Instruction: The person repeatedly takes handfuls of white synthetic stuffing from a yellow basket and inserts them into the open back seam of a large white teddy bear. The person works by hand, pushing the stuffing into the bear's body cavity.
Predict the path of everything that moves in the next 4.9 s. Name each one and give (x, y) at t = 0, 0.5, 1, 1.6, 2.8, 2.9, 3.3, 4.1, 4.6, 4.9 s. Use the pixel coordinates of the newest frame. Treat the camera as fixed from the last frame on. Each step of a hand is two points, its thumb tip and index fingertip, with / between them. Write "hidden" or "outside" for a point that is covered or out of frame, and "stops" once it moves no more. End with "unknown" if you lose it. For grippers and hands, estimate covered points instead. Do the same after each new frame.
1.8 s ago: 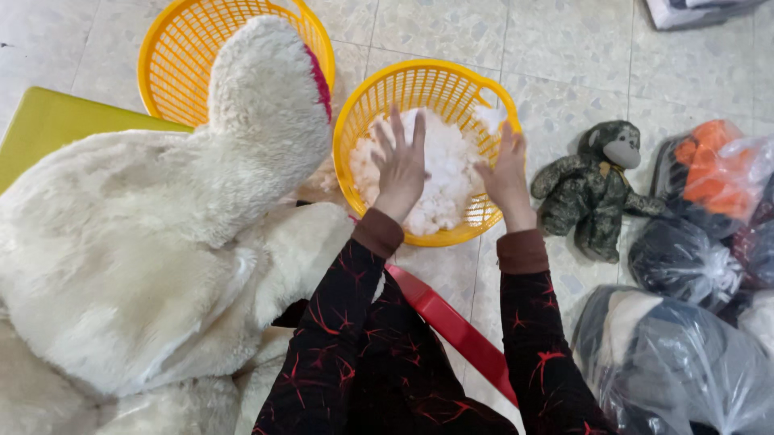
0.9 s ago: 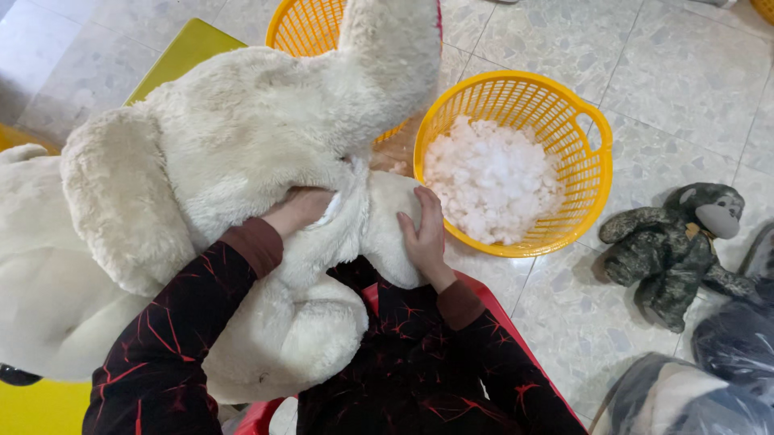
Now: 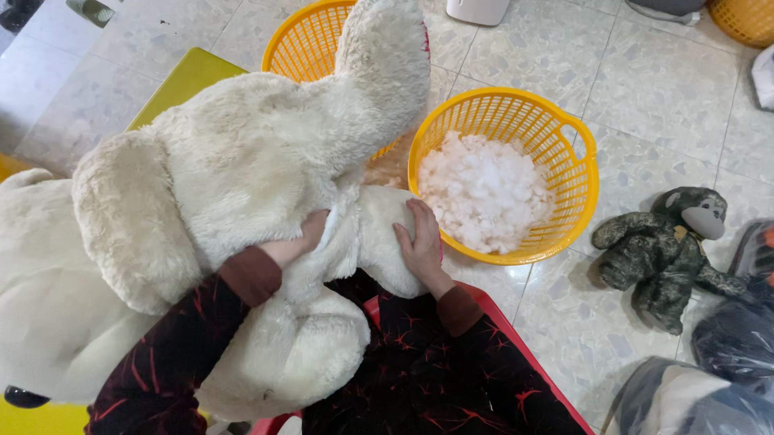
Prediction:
large white teddy bear: (248, 181) (249, 177) (243, 176) (227, 189) stops
clump of white stuffing: hidden (306, 238) (289, 259) (403, 255) (484, 228) (496, 227) (508, 249) (483, 233) (469, 254) (464, 242)
left hand: (329, 212)/(329, 196) (300, 250)/(297, 236) (298, 276)/(306, 270) (399, 268)/(416, 264) (486, 228)/(484, 209) (493, 228)/(491, 216) (502, 243)/(507, 243) (480, 230)/(477, 222) (466, 234)/(468, 245) (459, 233)/(468, 224)
right hand: (397, 226)/(410, 202) (394, 224)/(406, 200) (381, 248)/(394, 189) (437, 219)/(435, 193) (523, 225)/(535, 191) (520, 240)/(536, 198) (525, 248)/(541, 245) (496, 245)/(502, 210) (625, 226)/(627, 225) (523, 205)/(546, 176)

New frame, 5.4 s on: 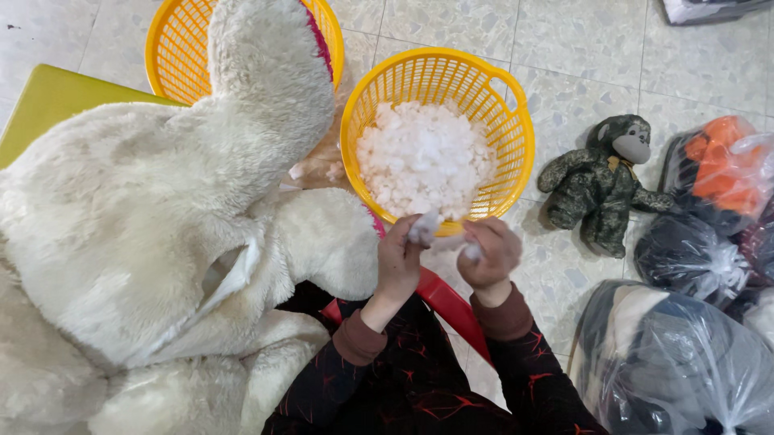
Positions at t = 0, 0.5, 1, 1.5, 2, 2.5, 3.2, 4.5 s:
large white teddy bear: (127, 232) (127, 232) (127, 232) (127, 232) (127, 232) (127, 232) (127, 232) (165, 221)
clump of white stuffing: (427, 230) (416, 218) (508, 185) (538, 190) (542, 215) (538, 218) hidden hidden
left hand: (415, 237)/(424, 217) (416, 219)/(417, 202) (469, 168)/(482, 145) (513, 160)/(518, 129) (492, 142)/(507, 128) (536, 225)/(548, 208) (445, 223)/(441, 180) (259, 274)/(263, 254)
right hand: (475, 234)/(472, 223) (457, 184)/(473, 154) (538, 219)/(537, 219) (546, 213)/(551, 210) (555, 222)/(560, 223) (545, 220)/(558, 211) (526, 217)/(576, 189) (329, 247)/(333, 219)

